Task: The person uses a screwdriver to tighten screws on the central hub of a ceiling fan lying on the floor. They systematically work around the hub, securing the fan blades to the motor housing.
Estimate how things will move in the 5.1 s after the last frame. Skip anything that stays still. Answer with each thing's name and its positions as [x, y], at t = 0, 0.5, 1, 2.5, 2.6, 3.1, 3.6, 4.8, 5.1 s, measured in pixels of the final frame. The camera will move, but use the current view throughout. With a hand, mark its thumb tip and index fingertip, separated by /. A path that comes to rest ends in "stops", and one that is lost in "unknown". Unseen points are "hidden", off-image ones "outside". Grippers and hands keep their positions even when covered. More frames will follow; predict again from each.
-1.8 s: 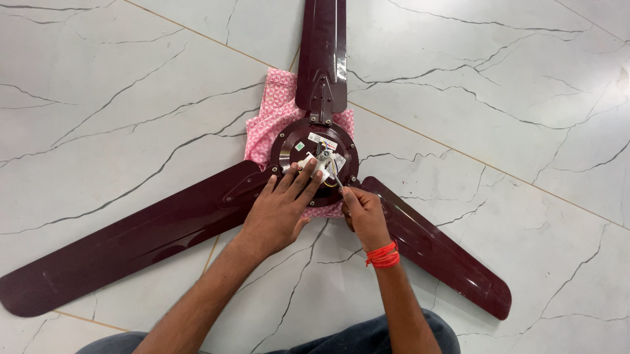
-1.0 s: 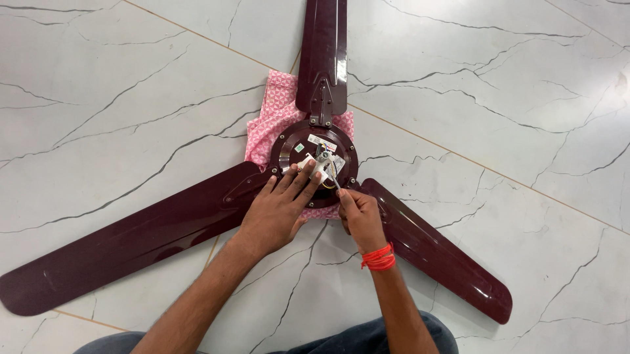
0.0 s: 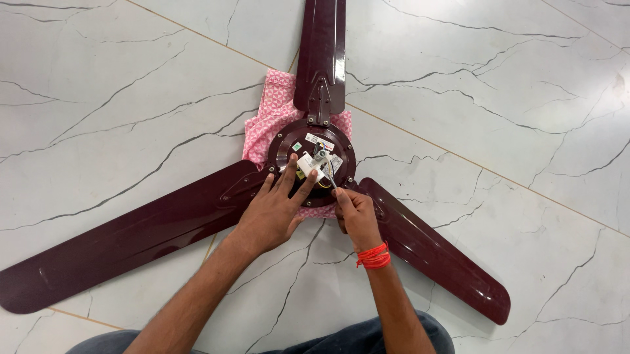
screwdriver with clear handle and red cap: [335, 186] [338, 186] [343, 185] [346, 187] [345, 186] [345, 186] [346, 186] [350, 186] [354, 179]
left hand: [302, 219]/[315, 170] [302, 218]/[317, 170] [301, 217]/[317, 170] [301, 219]/[318, 171] [301, 218]/[319, 171] [303, 219]/[319, 172] [302, 219]/[319, 172] [298, 215]/[321, 171] [318, 228]/[313, 188]
right hand: [340, 191]/[330, 200] [337, 191]/[340, 184] [339, 191]/[346, 183] [339, 189]/[349, 185] [339, 188]/[347, 185] [343, 186]/[346, 181] [341, 188]/[350, 187] [349, 192]/[356, 184] [351, 183]/[353, 190]

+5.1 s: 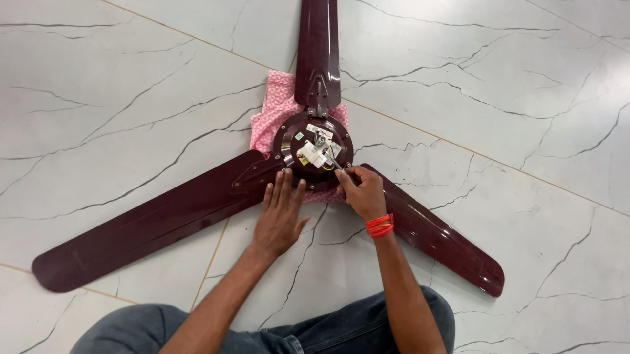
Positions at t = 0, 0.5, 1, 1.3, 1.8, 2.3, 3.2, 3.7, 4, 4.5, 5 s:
left hand: [309, 217]/[303, 178] [317, 221]/[312, 192] stops
right hand: [339, 174]/[342, 181] [351, 175]/[350, 174] [352, 173]/[349, 173] [351, 176]/[351, 173] [345, 174]/[347, 171] [344, 174]/[348, 175] [346, 172]/[350, 171] [344, 171]/[347, 170] [343, 173]/[350, 173] stops

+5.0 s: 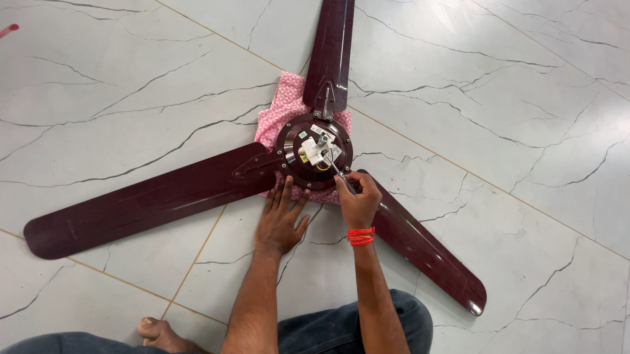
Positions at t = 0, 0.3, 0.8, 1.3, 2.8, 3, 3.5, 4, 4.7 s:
screwdriver with clear handle and red cap: [343, 176] [366, 171] [379, 177] [362, 174] [355, 173] [353, 172] [356, 172] stops
right hand: [338, 178]/[347, 177] [364, 170]/[368, 172] [383, 173]/[399, 164] [362, 173]/[377, 162] [344, 174]/[370, 156] [342, 175]/[363, 158] [343, 177]/[361, 159] [359, 170]/[367, 154] [354, 172]/[367, 159]

